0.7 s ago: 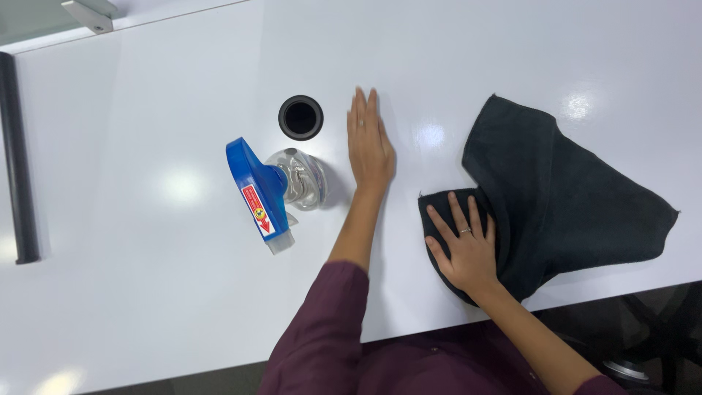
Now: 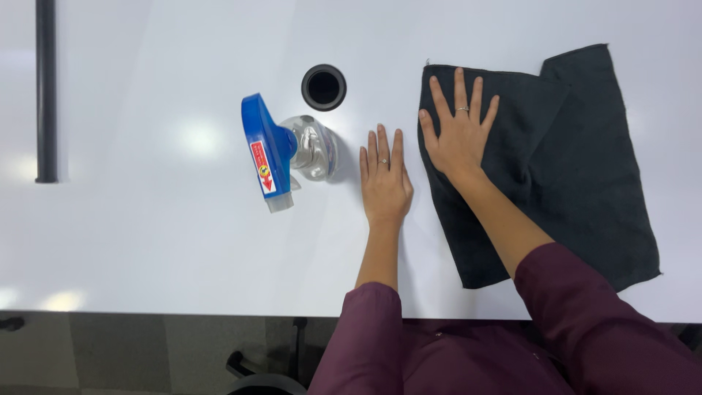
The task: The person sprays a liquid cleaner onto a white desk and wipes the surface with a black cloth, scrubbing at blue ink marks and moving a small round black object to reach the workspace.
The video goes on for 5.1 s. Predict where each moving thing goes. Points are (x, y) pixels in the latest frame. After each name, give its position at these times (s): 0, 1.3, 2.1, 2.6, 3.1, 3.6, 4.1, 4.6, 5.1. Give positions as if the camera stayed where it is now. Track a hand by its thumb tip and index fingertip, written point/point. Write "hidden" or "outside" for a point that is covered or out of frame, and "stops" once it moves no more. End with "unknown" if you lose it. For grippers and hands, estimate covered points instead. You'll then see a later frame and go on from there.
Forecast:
black cloth: (543, 176) (581, 239) outside (627, 219) (563, 237) (595, 233) (695, 227) (671, 239) (645, 234)
clear spray bottle with blue trigger head: (296, 149) (296, 149) (296, 149) (296, 149) (296, 149) (296, 149) (296, 149) (296, 149) (273, 147)
left hand: (398, 162)/(398, 129) (385, 162)/(387, 135) (374, 168)/(373, 141) (384, 164)/(385, 135) (381, 158)/(382, 130) (381, 153)/(380, 128) (371, 191)/(357, 186) (356, 158)/(296, 143) (309, 159)/(275, 148)
right hand: (423, 113)/(433, 79) (481, 263)/(491, 229) (662, 216)/(692, 192) (498, 162)/(514, 129) (421, 256)/(421, 224) (486, 261)/(496, 227) (617, 229)/(665, 203) (566, 207)/(591, 183) (541, 203)/(561, 179)

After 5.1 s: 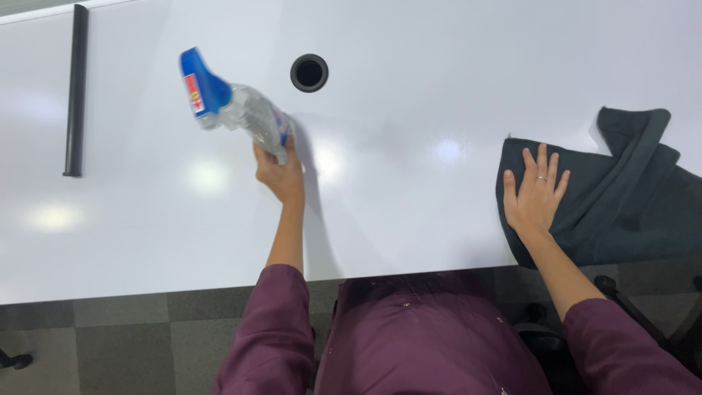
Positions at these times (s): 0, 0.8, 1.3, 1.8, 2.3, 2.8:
black cloth: (603, 195) (589, 191) (494, 192) (492, 229) (568, 214) (637, 223)
clear spray bottle with blue trigger head: (245, 110) (201, 90) stops
left hand: (291, 137)/(262, 128) (285, 175)/(264, 162) (302, 175)/(283, 161) stops
right hand: (507, 173)/(527, 151) (500, 167)/(514, 139) (379, 173)/(390, 140) (372, 265)/(375, 228) (498, 221)/(521, 192) (594, 193)/(629, 176)

